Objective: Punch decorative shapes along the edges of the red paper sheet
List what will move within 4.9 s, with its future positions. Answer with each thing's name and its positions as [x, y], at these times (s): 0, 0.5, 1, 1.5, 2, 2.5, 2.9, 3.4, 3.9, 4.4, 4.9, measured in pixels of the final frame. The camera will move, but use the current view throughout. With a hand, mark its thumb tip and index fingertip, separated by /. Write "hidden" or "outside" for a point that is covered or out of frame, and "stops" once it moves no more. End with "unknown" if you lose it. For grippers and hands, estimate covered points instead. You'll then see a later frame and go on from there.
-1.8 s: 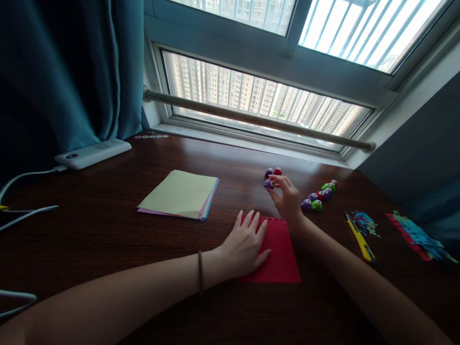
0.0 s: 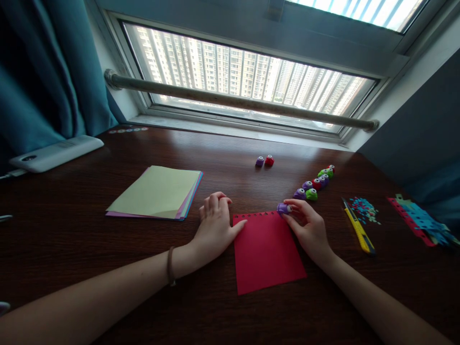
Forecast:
red paper sheet: [265, 250] [258, 242] [256, 231] [254, 231] [254, 231] [254, 231] [252, 232] [252, 232] [254, 233] [254, 237] [253, 239]
purple craft punch: [284, 208] [285, 207] [288, 207] [287, 206] [288, 206] [287, 206] [284, 209] [281, 210] [280, 210] [278, 214] [276, 217]
left hand: [242, 219]/[233, 204] [242, 214]/[237, 216] [239, 200]/[229, 202] [240, 200]/[230, 202] [239, 201]/[230, 202] [238, 201]/[230, 203] [238, 201]/[230, 202] [238, 201]/[230, 203] [239, 205]/[231, 207] [235, 207]/[232, 210] [235, 209]/[232, 213]
right hand: [284, 215]/[285, 203] [285, 214]/[286, 202] [286, 212]/[289, 203] [287, 212]/[290, 202] [288, 212]/[291, 201] [286, 213]/[291, 202] [285, 215]/[288, 203] [283, 217]/[286, 203] [283, 218]/[286, 203] [279, 220]/[282, 204] [277, 222]/[280, 205]

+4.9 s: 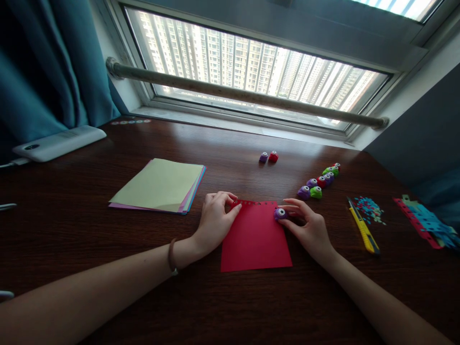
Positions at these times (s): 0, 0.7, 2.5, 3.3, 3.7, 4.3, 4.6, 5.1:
purple craft punch: [280, 214] [280, 214] hidden hidden [283, 220] [304, 204] [310, 200] [311, 202]
left hand: [238, 205]/[235, 208] [258, 236]/[264, 213] [340, 203]/[330, 195] [336, 202]/[324, 205] [324, 181]/[321, 180] [266, 245]/[271, 216] stops

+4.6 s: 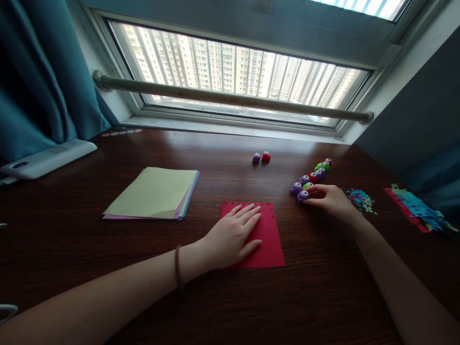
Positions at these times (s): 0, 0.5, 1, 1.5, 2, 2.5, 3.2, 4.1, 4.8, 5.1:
right hand: [302, 201]/[303, 194] [283, 212]/[282, 211] [281, 219]/[277, 225] [284, 221]/[277, 225] [281, 222]/[278, 223] [279, 223]/[282, 224] [373, 169]/[377, 166] [348, 172]/[348, 169] [282, 209]/[275, 202] [277, 204]/[270, 200]

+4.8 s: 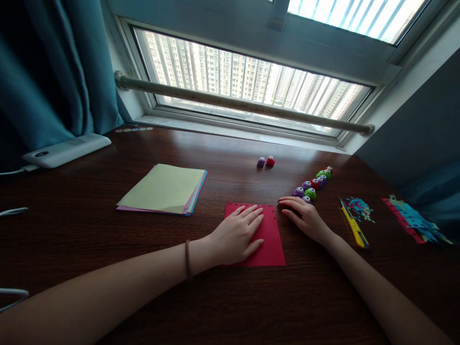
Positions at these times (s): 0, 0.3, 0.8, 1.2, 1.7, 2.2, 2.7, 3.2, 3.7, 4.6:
purple craft punch: [261, 163] [261, 163] [257, 162] [262, 165] [290, 209] [292, 210] [284, 215] [282, 212] [282, 212] [278, 219]
right hand: [285, 211]/[279, 204] [281, 206]/[274, 202] [258, 166]/[255, 160] [262, 170]/[260, 166] [289, 211]/[286, 202] [291, 213]/[285, 203] [281, 221]/[282, 211] [284, 216]/[280, 209] [283, 217]/[281, 210] [277, 225]/[279, 215]

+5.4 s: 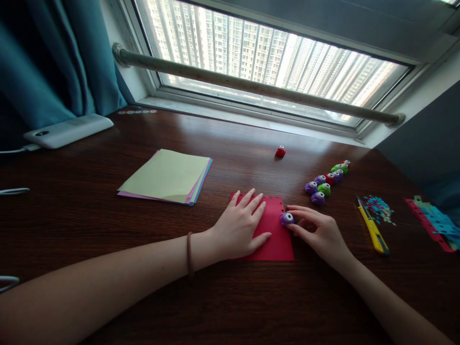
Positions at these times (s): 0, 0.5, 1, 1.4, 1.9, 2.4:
right hand: [289, 224]/[286, 215] [289, 224]/[286, 213] [290, 220]/[289, 208] [291, 224]/[294, 202] [291, 222]/[292, 202] [295, 217]/[295, 200]

